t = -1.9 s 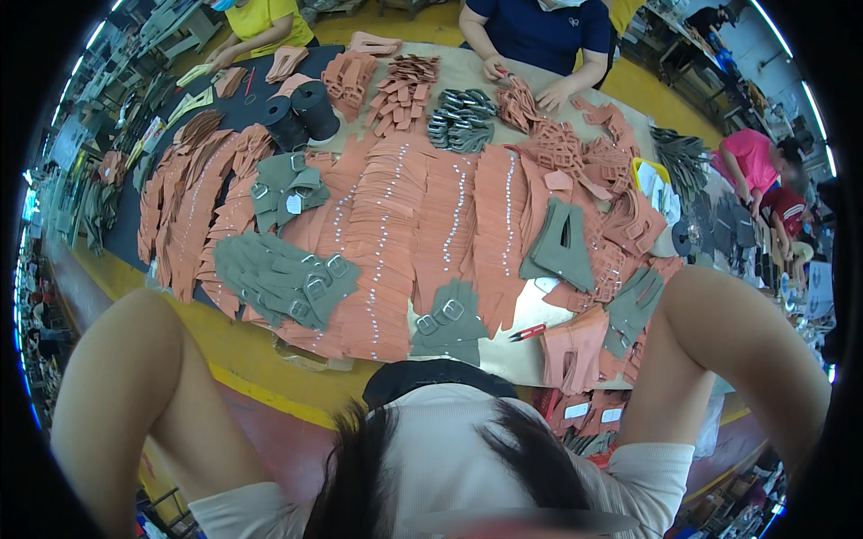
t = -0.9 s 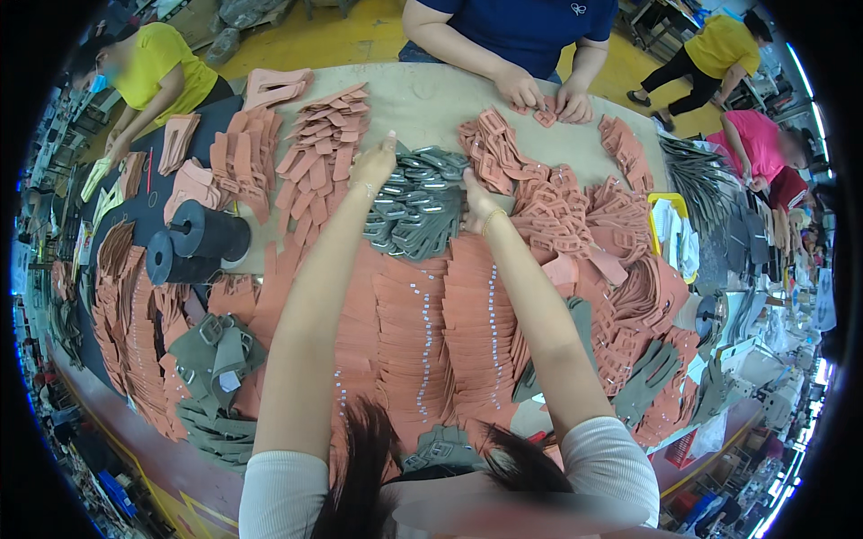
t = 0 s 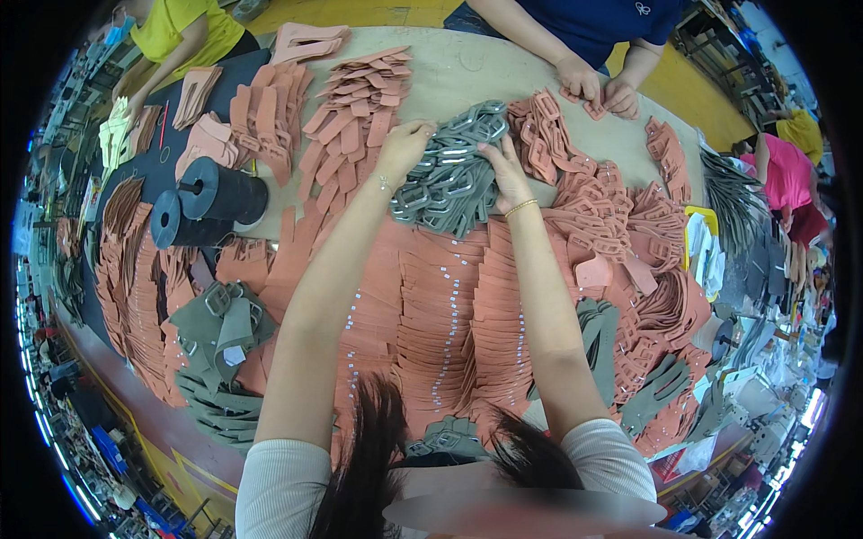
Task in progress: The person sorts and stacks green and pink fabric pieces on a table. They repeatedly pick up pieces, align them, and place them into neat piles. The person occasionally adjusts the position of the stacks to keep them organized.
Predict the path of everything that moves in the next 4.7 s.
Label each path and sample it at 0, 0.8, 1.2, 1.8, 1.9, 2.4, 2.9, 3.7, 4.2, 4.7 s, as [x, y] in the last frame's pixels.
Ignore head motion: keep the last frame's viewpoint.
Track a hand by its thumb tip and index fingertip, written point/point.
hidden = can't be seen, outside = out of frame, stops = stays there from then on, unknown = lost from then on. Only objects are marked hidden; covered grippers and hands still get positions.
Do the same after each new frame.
compact bundle of green buckled pieces: [452, 172] [415, 332] [399, 328] [401, 305] [401, 302] [404, 298] [405, 288] [393, 307] stops
small stack of green buckled pieces: [448, 439] [448, 439] [448, 439] [448, 439] [448, 439] [448, 439] [448, 439] [448, 439] [444, 445] [451, 413]
left hand: [430, 128]/[434, 127] [396, 372]/[388, 349] [416, 334]/[406, 333] [407, 361]/[396, 342] [398, 360]/[387, 347] [391, 345]/[331, 290] [396, 331]/[349, 274] [383, 434]/[369, 413] [404, 458]/[402, 442] [416, 461]/[414, 447]
right hand: [482, 144]/[486, 128] [369, 304]/[346, 290] [379, 315]/[366, 317] [406, 220]/[409, 213] [420, 228]/[425, 224] [399, 230]/[409, 236] [414, 207]/[427, 202] [484, 419]/[486, 403] [453, 449]/[445, 439] [460, 449]/[451, 429]

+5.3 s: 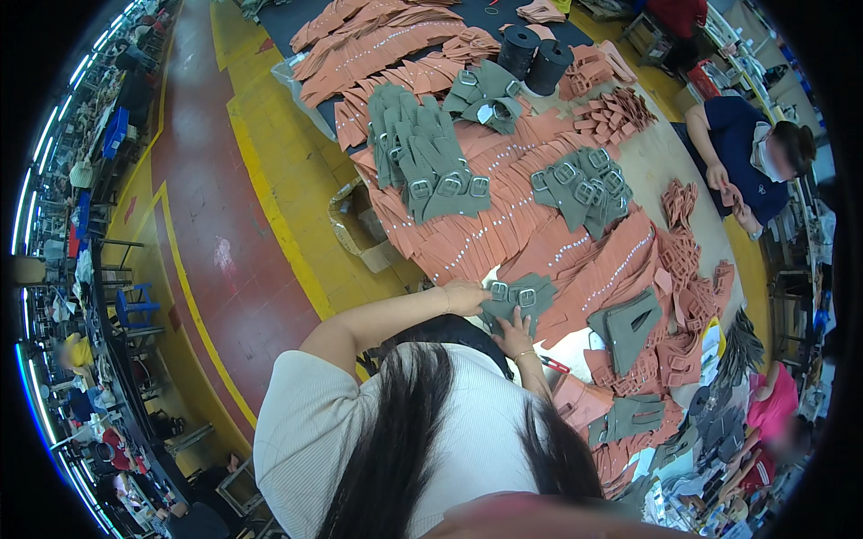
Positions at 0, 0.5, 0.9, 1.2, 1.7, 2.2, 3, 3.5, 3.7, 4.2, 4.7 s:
left hand: [479, 313]/[488, 299] [470, 322]/[480, 306] [470, 323]/[478, 308] [470, 324]/[479, 308] [470, 325]/[478, 308] [446, 306]/[450, 288] [392, 202]/[393, 201] [366, 122]/[373, 133] [372, 122]/[381, 135] [371, 121]/[380, 135] [379, 108]/[400, 116]

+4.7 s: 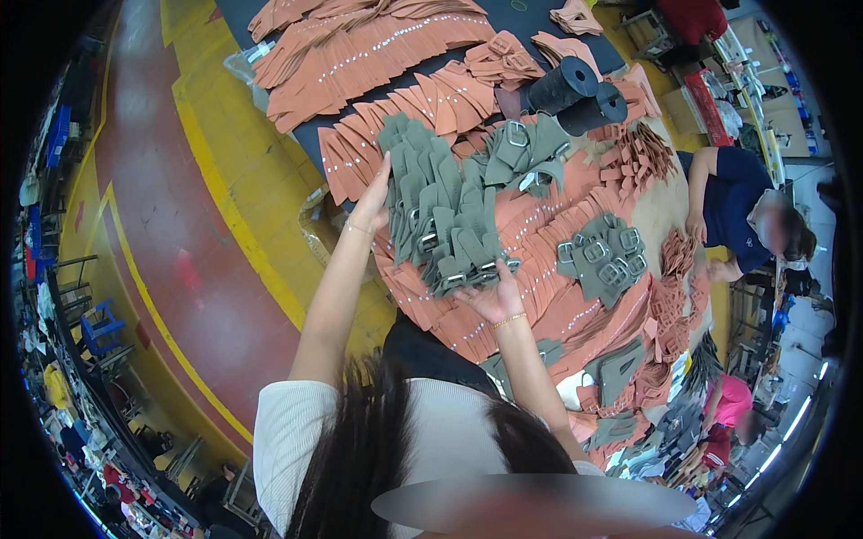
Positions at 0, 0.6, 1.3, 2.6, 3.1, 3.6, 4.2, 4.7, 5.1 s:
long stack of green buckled pieces: [441, 209] [439, 208] [440, 214] [439, 221] [463, 289] [536, 335] [628, 405] [685, 317] [697, 223]
left hand: [389, 154]/[411, 156] [381, 147]/[414, 164] [427, 151]/[437, 158] [467, 175]/[486, 204] [497, 269]/[483, 264] [567, 405]/[592, 322] [650, 422]/[657, 388] [727, 345]/[711, 308] [714, 226]/[713, 230]
right hand: [499, 259]/[472, 258] [494, 258]/[470, 256] [488, 258]/[469, 256] [485, 245]/[476, 262] [511, 311]/[503, 299] [550, 332]/[545, 305] unknown

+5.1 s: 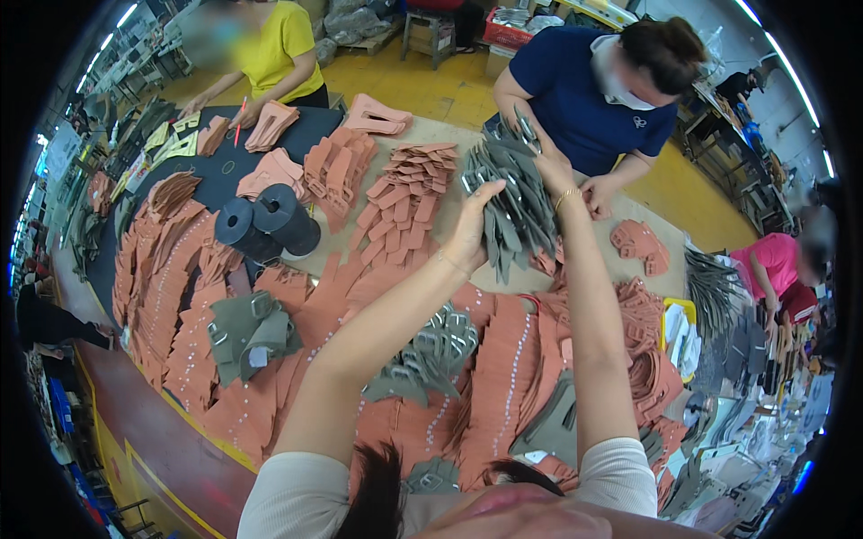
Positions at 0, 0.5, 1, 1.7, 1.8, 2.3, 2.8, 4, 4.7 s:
long stack of green buckled pieces: [508, 193] [471, 212] [471, 228] stops
small stack of green buckled pieces: [431, 477] [431, 477] [431, 477] [431, 477] [431, 477] [431, 477] [431, 477] [427, 483] outside
left hand: [501, 183]/[514, 186] [451, 195]/[478, 200] [452, 230]/[468, 236] [454, 245]/[459, 259] [455, 243]/[453, 260] [358, 345]/[366, 330] [379, 484]/[378, 475] [408, 494]/[406, 478] outside/[416, 521]
right hand: [518, 146]/[529, 125] [458, 175]/[471, 153] [455, 186]/[467, 160] [470, 159]/[476, 144] [479, 183]/[484, 164] [548, 436]/[546, 421] [455, 478]/[460, 469] [441, 494]/[448, 478] [441, 531]/[444, 511]

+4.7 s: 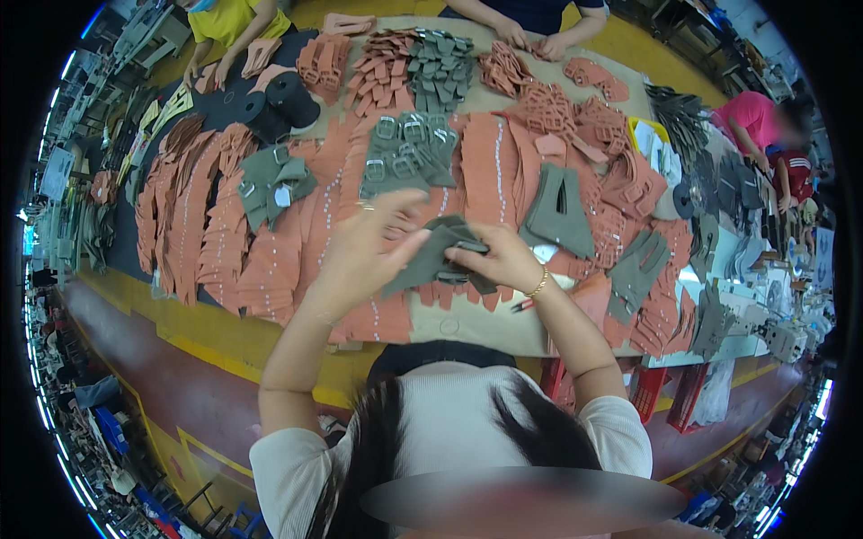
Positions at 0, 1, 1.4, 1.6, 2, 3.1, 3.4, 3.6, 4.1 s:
small stack of green buckled pieces: [442, 256] [440, 32] [439, 35] [436, 35] [436, 35] hidden hidden hidden hidden
left hand: [421, 239]/[417, 201] [363, 256]/[355, 234] [362, 255]/[354, 232] [363, 256]/[355, 234] [365, 255]/[358, 233] [396, 268]/[385, 237] [402, 289]/[396, 255] [402, 287]/[396, 255] [338, 238]/[326, 229]
right hand: [452, 253]/[451, 237] [453, 33]/[461, 37] [454, 33]/[461, 38] [455, 28]/[465, 15] [426, 20]/[435, 25] [475, 336]/[474, 318] [473, 331]/[470, 310] [482, 322]/[479, 300] [466, 331]/[460, 313]

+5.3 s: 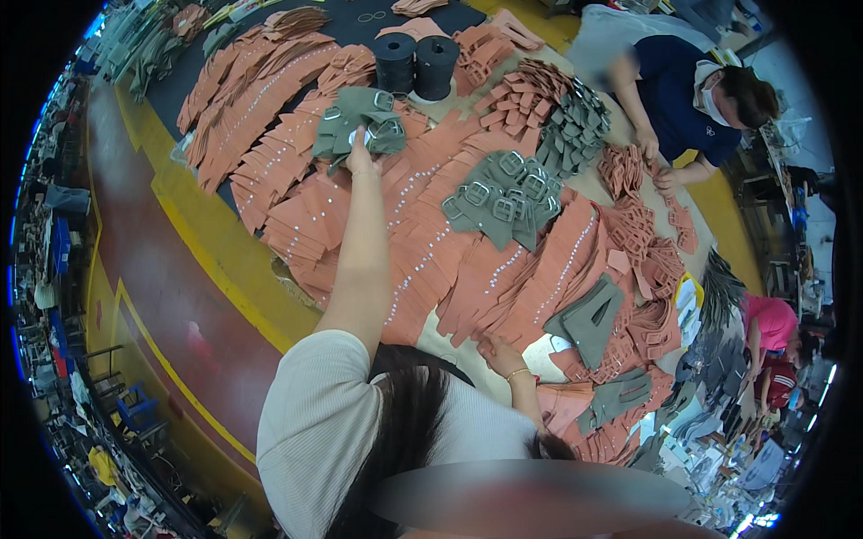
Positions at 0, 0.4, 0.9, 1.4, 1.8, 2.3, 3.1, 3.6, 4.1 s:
fanned bundle of green buckled pieces: [359, 125] [358, 125] [363, 131] [472, 285] [499, 340] [480, 367] [414, 284] [431, 280] [412, 288]
small white paper label: [357, 137] [353, 137] [345, 152] [445, 295] [472, 344] [462, 392] [435, 327] [469, 415] [521, 404]
left hand: [362, 128]/[361, 133] [355, 128]/[353, 129] [350, 145]/[360, 136] [452, 280]/[461, 266] [480, 320]/[488, 294] [363, 248]/[459, 278] [393, 253]/[447, 263] [397, 272]/[431, 280] [345, 297]/[368, 302]
right hand: [482, 349]/[487, 333] [479, 339]/[481, 324] [481, 321]/[483, 299] [466, 352]/[511, 315] [537, 346]/[574, 313] [538, 347]/[538, 313] [445, 318]/[462, 293] [417, 369]/[434, 364] [500, 385]/[502, 390]

